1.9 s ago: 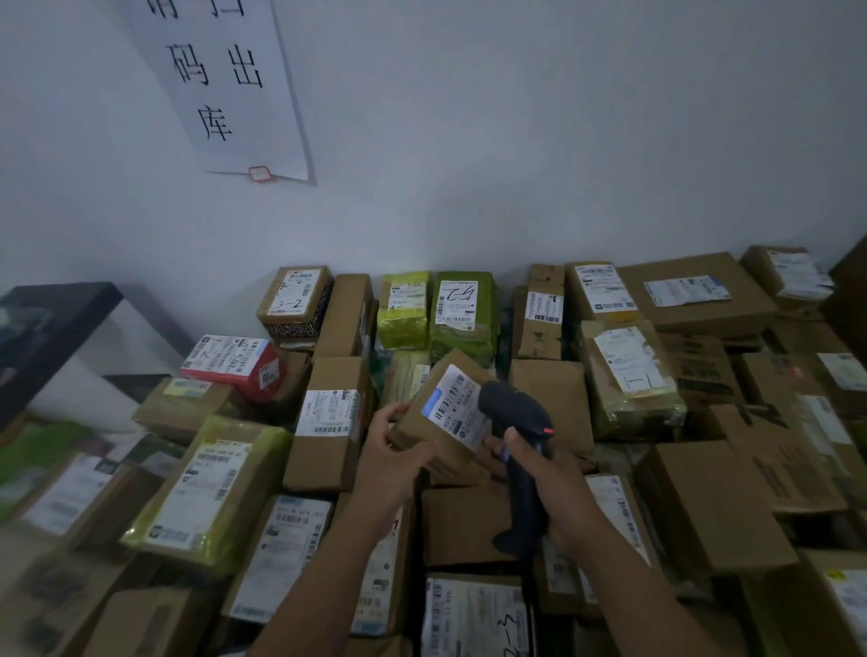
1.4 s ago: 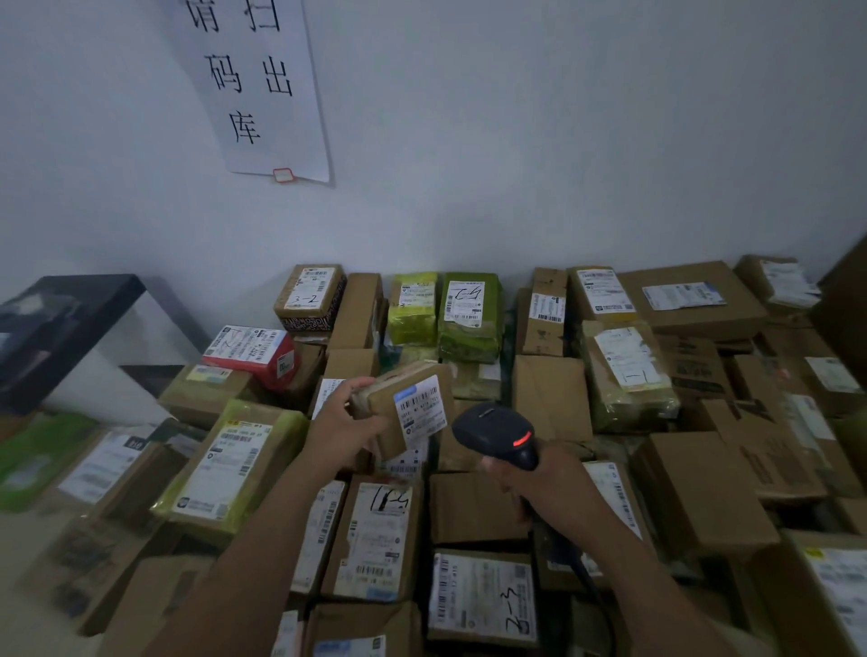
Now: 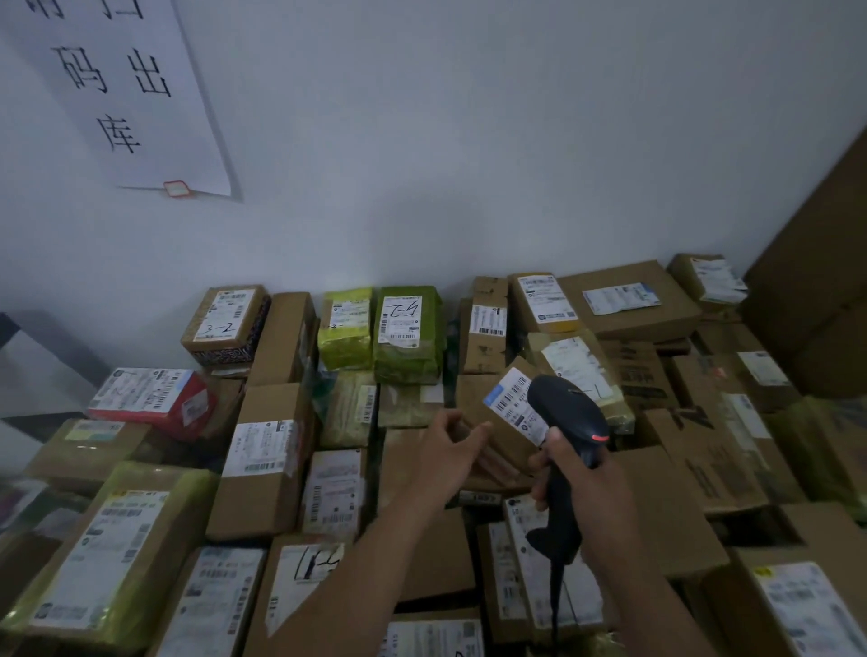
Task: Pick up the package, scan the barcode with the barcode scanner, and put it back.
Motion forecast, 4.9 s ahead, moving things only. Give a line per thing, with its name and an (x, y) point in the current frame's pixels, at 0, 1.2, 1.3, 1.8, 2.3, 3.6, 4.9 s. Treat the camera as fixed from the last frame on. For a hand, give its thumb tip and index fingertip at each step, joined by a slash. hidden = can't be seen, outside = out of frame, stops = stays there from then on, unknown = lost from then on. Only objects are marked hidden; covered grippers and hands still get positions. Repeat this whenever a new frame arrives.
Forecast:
black barcode scanner: (569, 433) (503, 445) (493, 455) (458, 512) (421, 534) (410, 546) (516, 435)
taped brown cardboard box: (402, 461) (388, 452) (373, 451) (350, 497) (262, 496) (262, 464) (407, 457)
left hand: (488, 421)/(469, 411) (411, 470)/(339, 437) (381, 471)/(321, 437) (312, 508)/(290, 449) (295, 551)/(251, 485) (278, 507)/(225, 468) (420, 472)/(392, 431)
right hand: (547, 433)/(538, 444) (477, 454)/(481, 456) (466, 459)/(470, 456) (431, 506)/(435, 473) (380, 541)/(394, 554) (380, 575)/(403, 577) (494, 442)/(500, 458)

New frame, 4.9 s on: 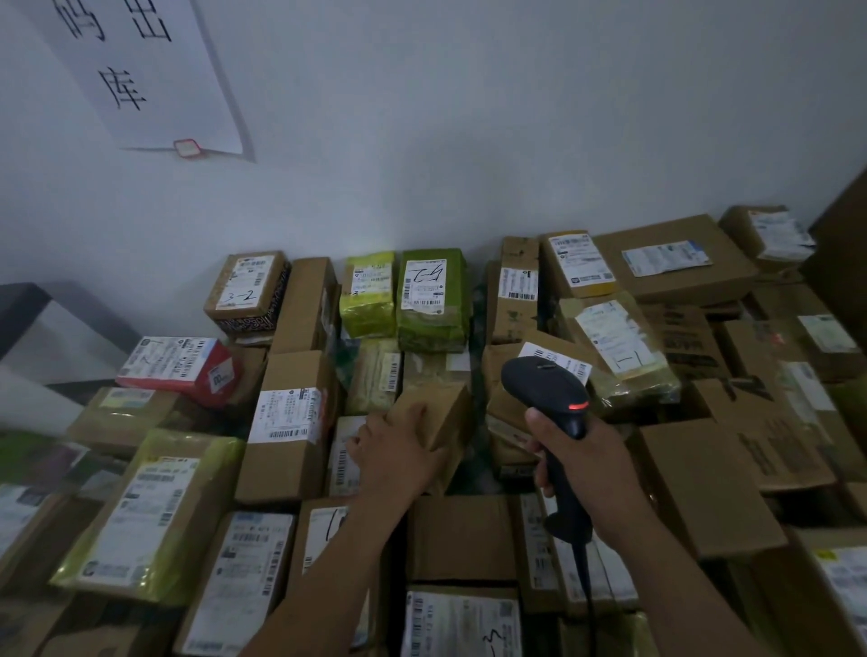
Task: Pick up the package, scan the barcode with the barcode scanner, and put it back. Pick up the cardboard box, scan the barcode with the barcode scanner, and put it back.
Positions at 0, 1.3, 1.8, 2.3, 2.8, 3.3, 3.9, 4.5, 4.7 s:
black barcode scanner: (553, 406) (637, 415) (525, 329) (527, 305) (530, 321) (555, 312) (549, 358) (544, 358) (585, 290)
small cardboard box with blue-marked label: (553, 366) (499, 391) (427, 423) (421, 428) stops
taped brown cardboard box: (433, 427) (465, 423) stops
green wrapped package: (432, 298) (432, 298) (432, 298) (432, 298) (438, 292) (437, 276) (412, 314) (407, 319) (442, 304)
left hand: (447, 442)/(417, 400) (524, 440)/(463, 371) (456, 464)/(403, 401) (438, 328)/(405, 315) (434, 322)/(409, 316) (428, 336)/(397, 308) (368, 341)/(344, 280) (359, 338)/(335, 280) (399, 320)/(369, 273)
right hand: (528, 415)/(534, 431) (608, 405)/(597, 431) (496, 325)/(504, 352) (505, 307)/(509, 339) (511, 317)/(509, 343) (529, 320)/(538, 349) (522, 377)/(547, 403) (518, 383)/(546, 413) (555, 309)/(571, 354)

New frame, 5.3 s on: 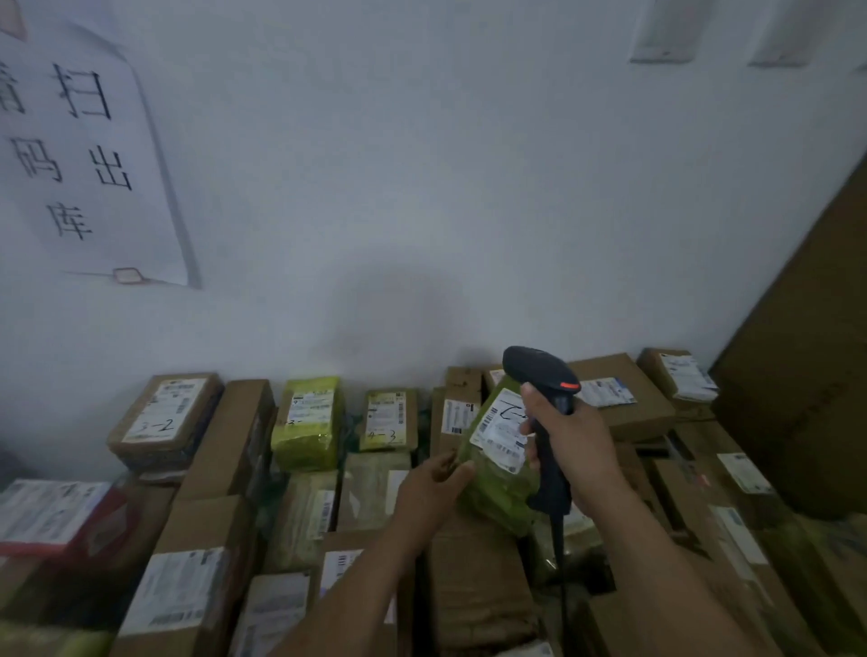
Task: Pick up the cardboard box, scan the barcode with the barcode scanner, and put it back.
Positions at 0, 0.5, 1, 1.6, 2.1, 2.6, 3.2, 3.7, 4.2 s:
black barcode scanner: (546, 393) (465, 418) (464, 424) (461, 427) (487, 451) (505, 511) (463, 537) (430, 585) (404, 576)
tape-wrapped box with 231 label: (374, 490) (374, 490) (378, 500) (369, 480) (359, 466) (349, 534) (294, 612) (217, 588) (210, 577)
left hand: (469, 462)/(466, 451) (391, 483)/(357, 454) (372, 476)/(361, 449) (368, 460)/(349, 430) (313, 478)/(299, 412) (319, 571)/(291, 448) (274, 589)/(259, 494) (239, 591)/(183, 491) (232, 581)/(176, 484)
right hand: (524, 386)/(525, 414) (444, 417)/(448, 444) (446, 421)/(449, 445) (442, 427)/(447, 451) (476, 426)/(457, 443) (493, 494)/(463, 497) (428, 550)/(428, 560) (404, 601)/outside (374, 596)/outside

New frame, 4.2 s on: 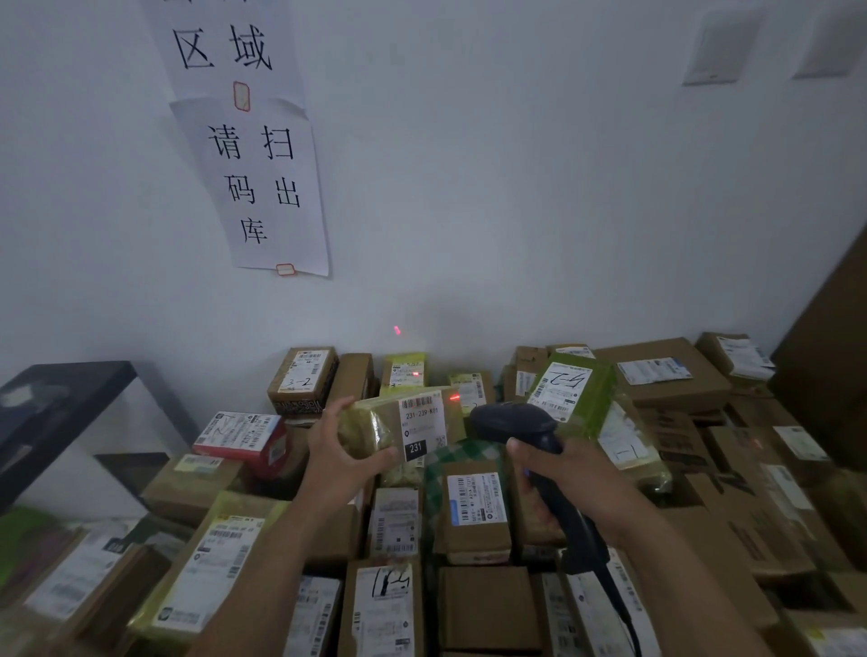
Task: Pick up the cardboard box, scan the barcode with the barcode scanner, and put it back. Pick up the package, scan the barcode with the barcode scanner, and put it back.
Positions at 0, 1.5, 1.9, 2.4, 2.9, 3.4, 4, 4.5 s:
black barcode scanner: (522, 433) (552, 381) (549, 384) (568, 386) (612, 407) (548, 390) (557, 393) (562, 386)
green wrapped package: (570, 394) (570, 394) (570, 394) (570, 394) (554, 400) (479, 395) (467, 433) (467, 433)
tape-wrapped box with 231 label: (406, 428) (480, 417) (482, 433) (484, 432) (508, 405) (508, 405) hidden hidden
left hand: (395, 457)/(356, 396) (494, 430)/(467, 409) (498, 435)/(471, 417) (479, 455)/(465, 432) (563, 416)/(528, 401) (469, 416)/(442, 387) (454, 395)/(441, 386) (509, 390)/(460, 382)
right hand: (505, 441)/(523, 482) (537, 385)/(540, 401) (533, 388)/(538, 402) (552, 394)/(557, 409) (594, 405)/(593, 416) (533, 393)/(533, 403) (544, 386)/(539, 405) (549, 379)/(542, 398)

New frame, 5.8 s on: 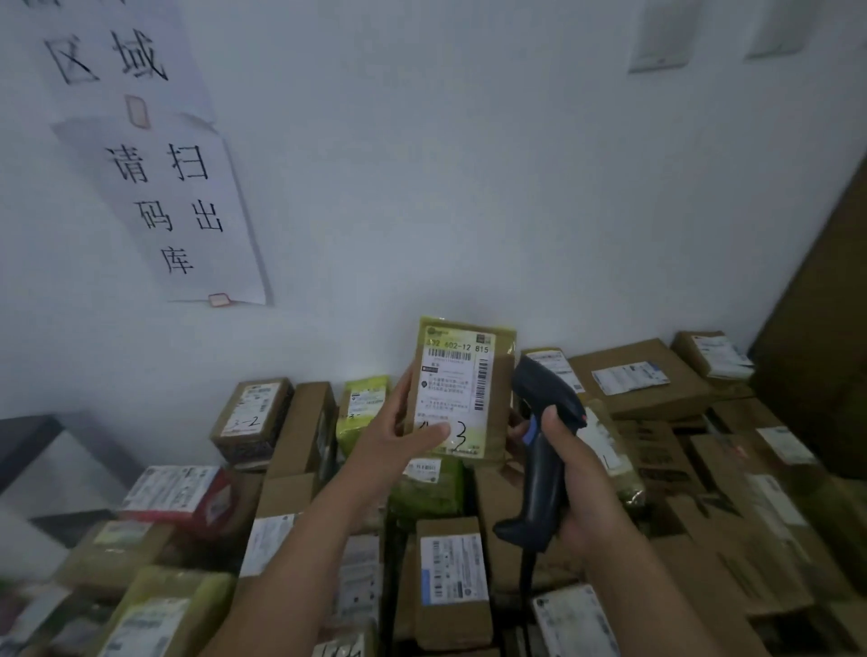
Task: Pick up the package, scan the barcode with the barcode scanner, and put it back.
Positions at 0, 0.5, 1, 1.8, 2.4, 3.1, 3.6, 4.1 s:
black barcode scanner: (545, 423) (494, 576) (464, 631) (524, 403) (514, 418) (515, 423) (516, 425) (467, 419)
green wrapped package: (427, 485) (427, 485) (427, 485) (427, 485) (427, 485) (427, 485) (424, 466) (434, 463)
small cardboard box with yellow tape: (461, 389) (319, 498) (283, 521) (369, 395) (440, 366) (448, 392) (431, 401) (431, 401)
left hand: (457, 432)/(428, 366) (299, 501)/(291, 448) (263, 506)/(259, 455) (352, 399)/(340, 391) (419, 375)/(414, 356) (436, 396)/(428, 380) (419, 423)/(403, 408) (416, 456)/(417, 452)
right hand: (538, 410)/(517, 416) (466, 612)/(491, 629) outside (504, 400)/(505, 441) (504, 405)/(496, 439) (506, 407)/(497, 442) (508, 412)/(499, 439) (448, 416)/(450, 433)

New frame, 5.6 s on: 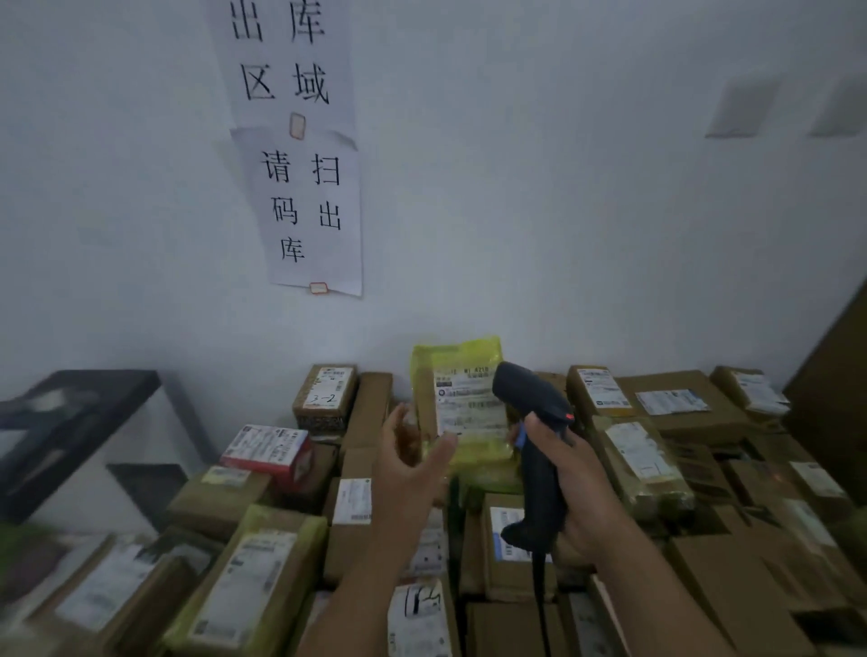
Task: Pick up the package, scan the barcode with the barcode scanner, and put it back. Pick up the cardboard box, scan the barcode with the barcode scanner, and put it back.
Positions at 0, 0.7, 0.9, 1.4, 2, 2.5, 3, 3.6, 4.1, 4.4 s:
black barcode scanner: (536, 427) (569, 563) (547, 573) (496, 546) (530, 412) (514, 380) (498, 395) (500, 396) (512, 385) (553, 418)
yellow wrapped package: (463, 404) (352, 510) (323, 514) (310, 490) (428, 439) (510, 447) (503, 470) stops
gray plastic mailer: hidden (420, 424) (420, 424) (420, 424) (420, 424) (420, 424) (423, 411) (426, 401) (455, 375) (478, 409)
left hand: (466, 437)/(418, 401) (377, 571)/(281, 528) (355, 575)/(259, 536) (332, 550)/(248, 514) (412, 442)/(381, 433) (483, 414)/(488, 421) (443, 422)/(407, 411) (445, 426)/(406, 410) (474, 396)/(437, 386) (463, 426)/(438, 410)
right hand: (525, 422)/(511, 419) (545, 576)/(549, 609) (528, 586)/(533, 626) (474, 560)/(487, 598) (509, 409)/(510, 440) (499, 378)/(497, 400) (486, 387)/(487, 408) (489, 388)/(490, 410) (496, 380)/(493, 393) (531, 416)/(523, 418)

